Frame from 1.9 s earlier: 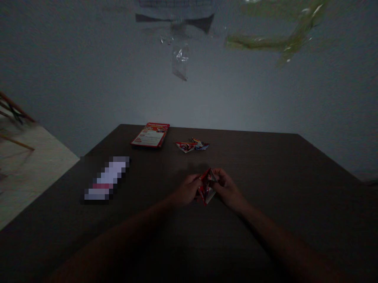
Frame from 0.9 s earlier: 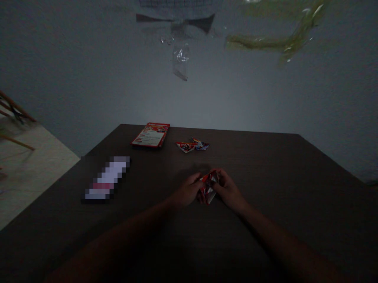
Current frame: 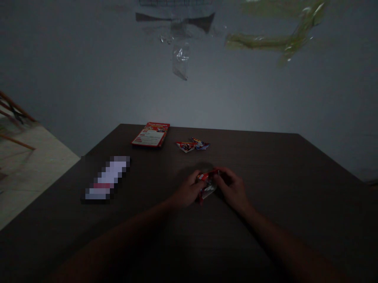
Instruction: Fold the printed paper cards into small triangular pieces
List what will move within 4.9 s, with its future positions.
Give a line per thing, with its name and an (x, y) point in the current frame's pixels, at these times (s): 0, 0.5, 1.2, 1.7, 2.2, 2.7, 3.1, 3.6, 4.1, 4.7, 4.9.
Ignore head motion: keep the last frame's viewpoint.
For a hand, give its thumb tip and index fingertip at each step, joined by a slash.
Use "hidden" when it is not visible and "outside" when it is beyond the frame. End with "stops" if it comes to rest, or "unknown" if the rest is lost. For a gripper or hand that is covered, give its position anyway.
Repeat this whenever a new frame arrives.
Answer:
red folded paper piece: (208, 185) (209, 184) (211, 180) (210, 178) (210, 182) (211, 182) (210, 182) (209, 179) (212, 168) (215, 149) (213, 148)
left hand: (208, 181)/(208, 180) (209, 183)/(208, 180) (206, 185)/(209, 180) (201, 182)/(207, 176) (207, 189)/(206, 175) (207, 186)/(206, 188) (207, 186)/(206, 180) (198, 174)/(195, 168) (194, 168)/(191, 165) (193, 170)/(191, 165) (192, 171)/(190, 165)
right hand: (215, 176)/(214, 171) (217, 174)/(214, 173) (222, 176)/(221, 174) (221, 175)/(221, 176) (218, 178)/(218, 179) (217, 178)/(217, 179) (217, 178)/(217, 177) (220, 171)/(220, 178) (223, 169)/(228, 174) (220, 154)/(222, 156) (217, 152)/(219, 153)

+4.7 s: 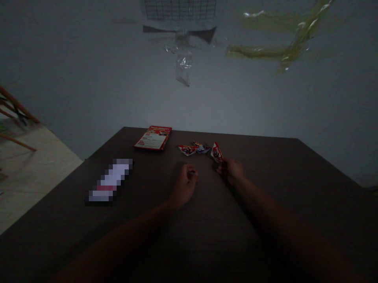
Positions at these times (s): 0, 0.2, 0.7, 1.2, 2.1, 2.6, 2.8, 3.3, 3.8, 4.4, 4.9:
printed paper flyer: (154, 138) (154, 138) (154, 138) (154, 138) (154, 138) (153, 136) (153, 136) (175, 159) (202, 196) (207, 182) (206, 181)
left hand: (196, 173)/(194, 169) (195, 174)/(194, 168) (195, 175)/(192, 169) (187, 171)/(188, 167) (158, 149)/(157, 151) (161, 146)/(159, 148) (161, 147)/(160, 148) (189, 177)/(188, 178) (200, 203)/(203, 202) (192, 196)/(196, 191) (193, 186)/(189, 191)
right hand: (221, 158)/(224, 160) (218, 156)/(221, 157) (224, 158)/(223, 165) (208, 166)/(210, 177) (208, 160)/(209, 170) (209, 161)/(211, 171) (209, 162)/(210, 173) (203, 174)/(202, 164) (218, 198)/(212, 194) (225, 193)/(218, 190) (222, 186)/(222, 172)

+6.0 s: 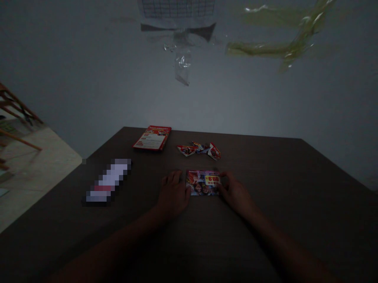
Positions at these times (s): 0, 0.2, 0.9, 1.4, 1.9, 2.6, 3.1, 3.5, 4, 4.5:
left hand: (190, 187)/(185, 190) (190, 187)/(185, 190) (190, 186)/(184, 192) (190, 187)/(185, 190) (189, 187)/(190, 180) stops
right hand: (220, 185)/(219, 177) (220, 185)/(219, 178) (220, 185)/(220, 180) (220, 185)/(220, 180) (220, 185)/(219, 180) (220, 184)/(220, 181) (199, 201)/(195, 194) (200, 203)/(195, 194) (208, 202)/(206, 201) (221, 199)/(222, 203)

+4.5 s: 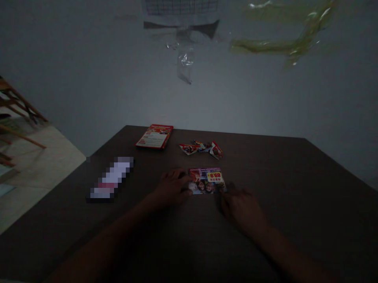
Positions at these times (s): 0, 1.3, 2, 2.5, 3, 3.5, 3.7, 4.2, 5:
left hand: (190, 193)/(193, 180) (201, 204)/(200, 183) (202, 203)/(201, 184) (199, 196)/(201, 190) (203, 193)/(204, 191) (206, 201)/(207, 197) (209, 199)/(210, 195) (197, 206)/(202, 189) (197, 190)/(196, 188)
right hand: (223, 198)/(224, 202) (215, 199)/(213, 185) (211, 209)/(212, 182) (213, 203)/(213, 183) (210, 205)/(210, 184) (214, 203)/(212, 185) (214, 204)/(210, 187) (222, 197)/(214, 193) (223, 191)/(221, 193)

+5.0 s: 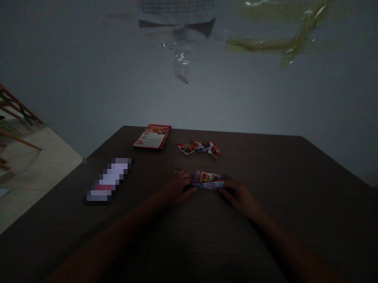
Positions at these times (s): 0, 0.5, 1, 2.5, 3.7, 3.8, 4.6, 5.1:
printed paper flyer: (208, 181) (209, 180) (211, 177) (209, 200) stops
left hand: (195, 189)/(194, 187) (196, 185)/(193, 186) (194, 186)/(195, 179) (207, 186)/(206, 185) (209, 188)/(208, 188) stops
right hand: (221, 191)/(219, 192) (221, 185)/(222, 190) (221, 185)/(222, 183) (218, 188)/(216, 189) stops

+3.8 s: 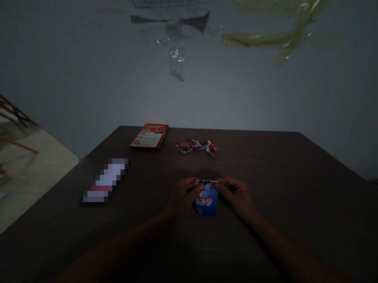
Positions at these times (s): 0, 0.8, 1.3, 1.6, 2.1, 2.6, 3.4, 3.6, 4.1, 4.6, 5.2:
printed paper flyer: (206, 198) (206, 198) (206, 199) (206, 199) (207, 200) (206, 200) (207, 201) (208, 202) (209, 203) (210, 204) (213, 211)
left hand: (205, 187)/(205, 187) (204, 186)/(205, 185) (204, 187)/(204, 187) (204, 187)/(205, 187) (204, 188)/(204, 187) (205, 187)/(204, 187) (204, 188)/(204, 187) (202, 186)/(203, 188) (201, 184)/(201, 190) (200, 183)/(200, 191) (207, 187)/(206, 197)

